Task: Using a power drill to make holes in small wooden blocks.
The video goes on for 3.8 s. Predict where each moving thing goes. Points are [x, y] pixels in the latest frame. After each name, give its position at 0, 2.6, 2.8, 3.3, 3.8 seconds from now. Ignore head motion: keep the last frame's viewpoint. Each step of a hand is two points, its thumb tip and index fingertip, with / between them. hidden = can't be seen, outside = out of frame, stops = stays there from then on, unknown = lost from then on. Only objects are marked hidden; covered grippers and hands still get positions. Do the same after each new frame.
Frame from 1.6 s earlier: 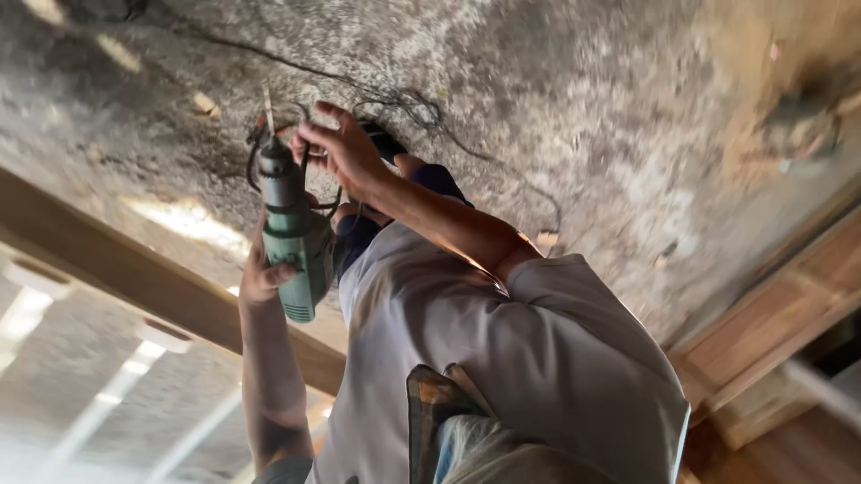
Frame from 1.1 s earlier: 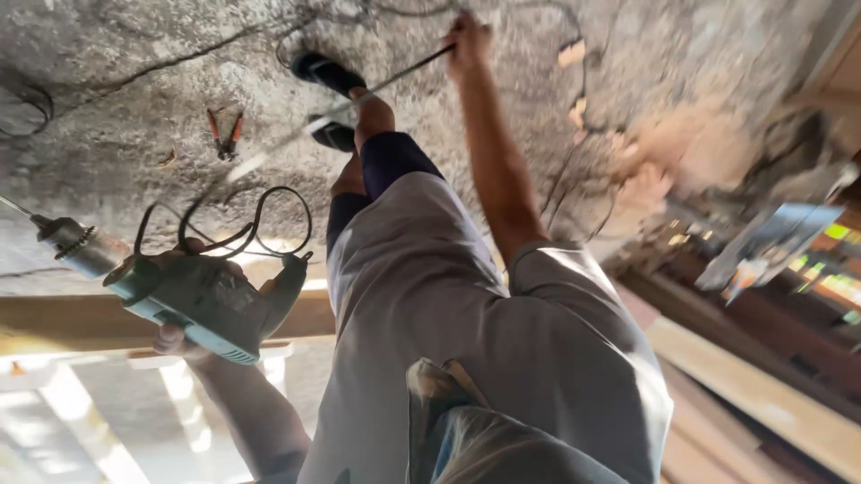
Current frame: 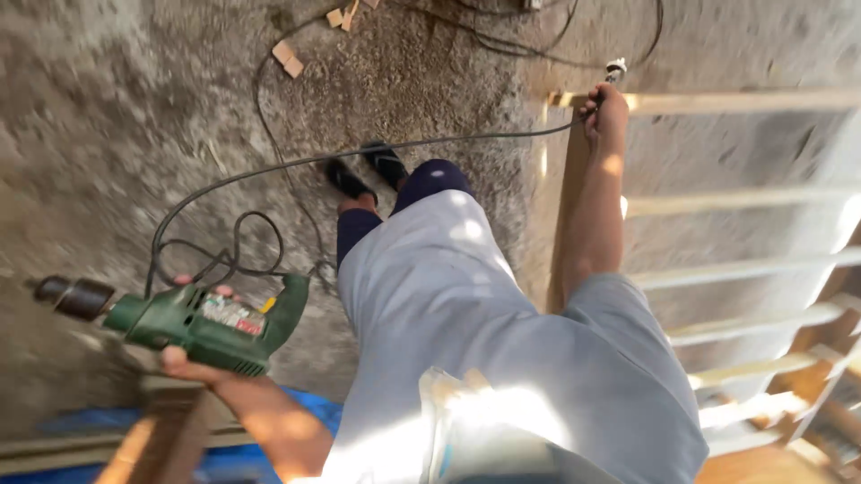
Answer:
green power drill: [195, 327] outside outside [578, 72] [575, 211]
left hand: [168, 350]/[186, 293] outside outside [580, 78]/[582, 66] [581, 218]/[589, 205]
right hand: [604, 79]/[600, 84] outside [532, 2]/outside [559, 84]/[583, 95] [563, 187]/[562, 202]

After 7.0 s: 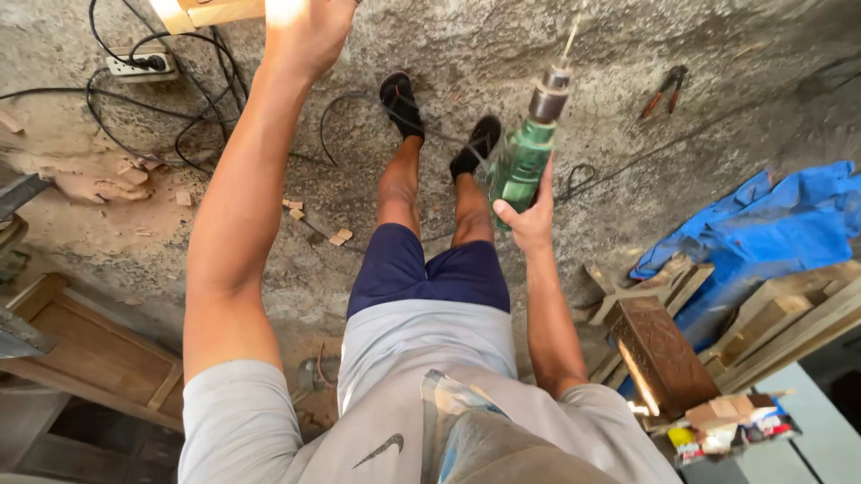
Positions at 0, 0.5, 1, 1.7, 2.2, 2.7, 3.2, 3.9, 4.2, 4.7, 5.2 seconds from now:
green power drill: [525, 161] [552, 180] [533, 186] [546, 187] [522, 207] [565, 268] [602, 298] [636, 300] [628, 306] [622, 307] [550, 274]
small C-shaped wooden block: hidden hidden hidden [316, 46] [441, 141] [535, 204] [555, 231] [582, 258] [609, 257] [619, 243] [498, 208]
right hand: [495, 204]/[547, 146] [523, 215]/[565, 166] [514, 223]/[556, 172] [524, 223]/[559, 169] [508, 249]/[545, 187] [553, 298]/[587, 249] [592, 326]/[616, 285] [628, 332]/[639, 284] [619, 337]/[642, 290] [616, 342]/[629, 287] [556, 315]/[560, 251]

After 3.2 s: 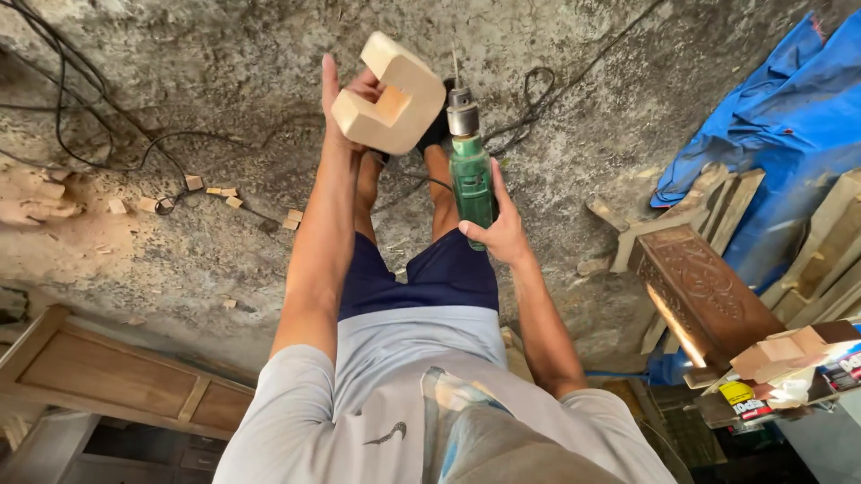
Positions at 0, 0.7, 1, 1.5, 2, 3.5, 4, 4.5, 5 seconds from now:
green power drill: [471, 181] [491, 159] [483, 173] [464, 173] [304, 128] outside [88, 234] [197, 211] [126, 234]
small C-shaped wooden block: [393, 100] [398, 112] [442, 101] [469, 84] [272, 67] [47, 185] [78, 210] [193, 182] [148, 225]
left hand: [326, 56]/[389, 63] [336, 134]/[378, 82] [415, 118]/[419, 72] [435, 106]/[419, 74] [248, 81]/[254, 70] [21, 216]/[36, 186] [79, 243]/[88, 214] [186, 225]/[193, 195] [132, 252]/[147, 239]
right hand: [458, 225]/[493, 160] [475, 211]/[505, 140] [469, 223]/[512, 148] [456, 230]/[482, 144] [317, 192]/[327, 91] outside unknown

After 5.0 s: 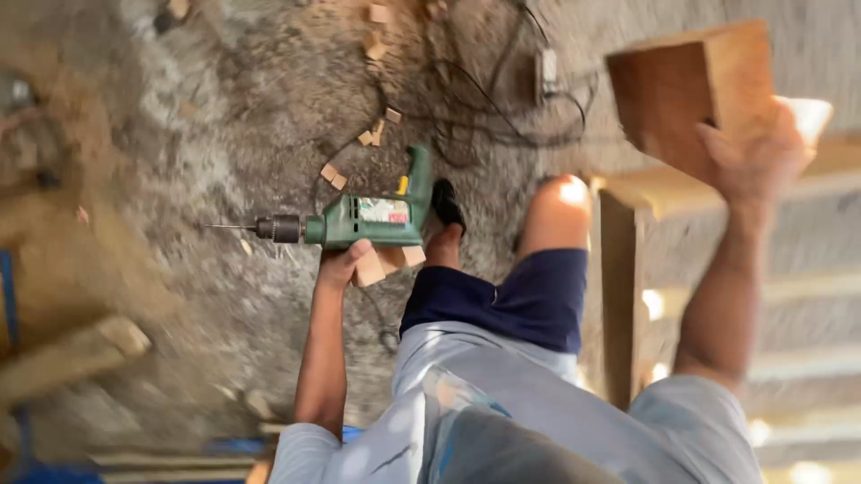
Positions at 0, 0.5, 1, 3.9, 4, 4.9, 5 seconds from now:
green power drill: [370, 221] [430, 292] [416, 325] [482, 397] [474, 396] stops
small C-shaped wooden block: [387, 262] [411, 331] [394, 362] hidden hidden hidden [500, 344]
large brown wooden block: [693, 101] [556, 336] [488, 365] hidden [534, 419] stops
left hand: [363, 246]/[354, 219] [418, 313]/[423, 277] [408, 332]/[410, 316] unknown
right hand: [695, 136]/[745, 111] [537, 347]/[555, 359] [487, 378]/[493, 377] [461, 407]/[471, 406] [454, 409]/[469, 410] [441, 420]/[469, 418] [443, 418]/[473, 416]

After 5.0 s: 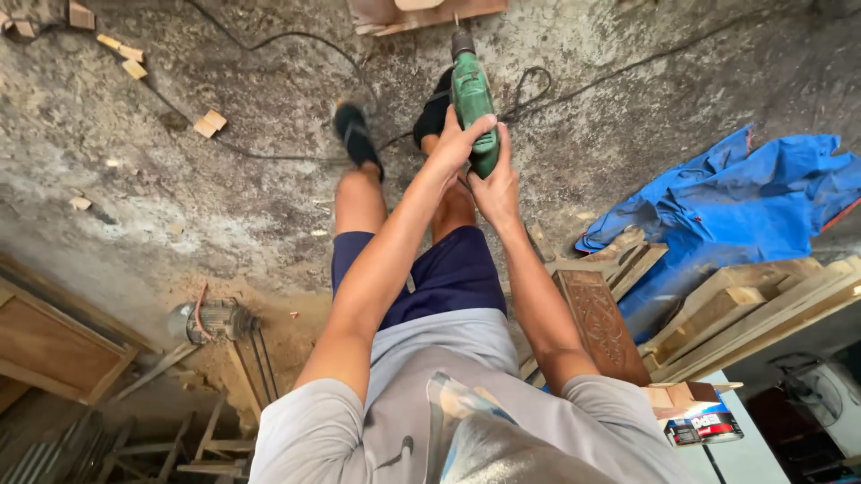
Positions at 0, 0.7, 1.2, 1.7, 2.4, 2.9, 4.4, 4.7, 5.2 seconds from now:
green power drill: [474, 105] [472, 80] [460, 60] [455, 50] stops
left hand: [490, 118]/[469, 100] [480, 94]/[449, 74] [464, 75]/[441, 67] [458, 63]/[437, 56] [455, 63]/[434, 53] [464, 57]/[430, 49] [459, 55]/[445, 43] stops
right hand: [474, 173]/[504, 123] [468, 145]/[502, 95] [457, 123]/[490, 75] [453, 109]/[485, 59] [454, 106]/[483, 54] [450, 106]/[478, 56] stops

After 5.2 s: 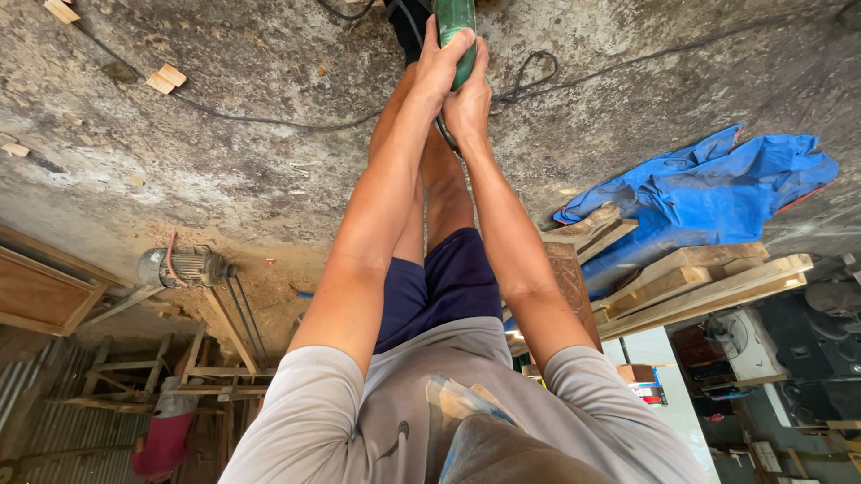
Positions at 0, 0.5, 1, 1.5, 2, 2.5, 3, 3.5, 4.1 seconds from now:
green power drill: [456, 24] [455, 28] [455, 29] [457, 29] [457, 28] [457, 30] [456, 33] [456, 34] [457, 44]

